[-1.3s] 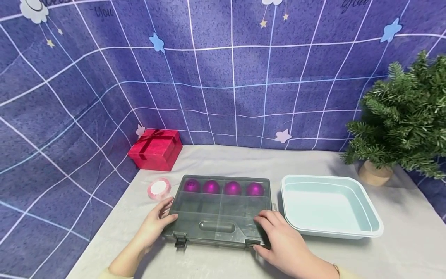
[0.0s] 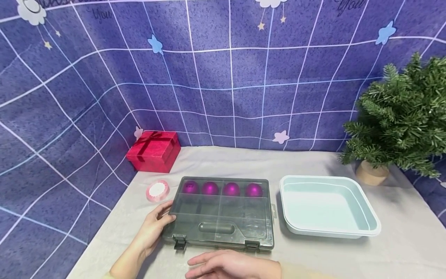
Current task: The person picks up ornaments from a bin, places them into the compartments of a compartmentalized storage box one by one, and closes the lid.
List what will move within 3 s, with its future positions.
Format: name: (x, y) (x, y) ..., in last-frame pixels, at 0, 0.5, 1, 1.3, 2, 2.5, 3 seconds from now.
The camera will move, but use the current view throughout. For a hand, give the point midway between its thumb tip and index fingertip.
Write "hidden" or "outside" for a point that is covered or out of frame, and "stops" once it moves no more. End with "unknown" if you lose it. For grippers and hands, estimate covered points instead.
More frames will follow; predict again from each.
right hand: (189, 266) (184, 254) (184, 257) (180, 256) (174, 243) (176, 232) (175, 228)

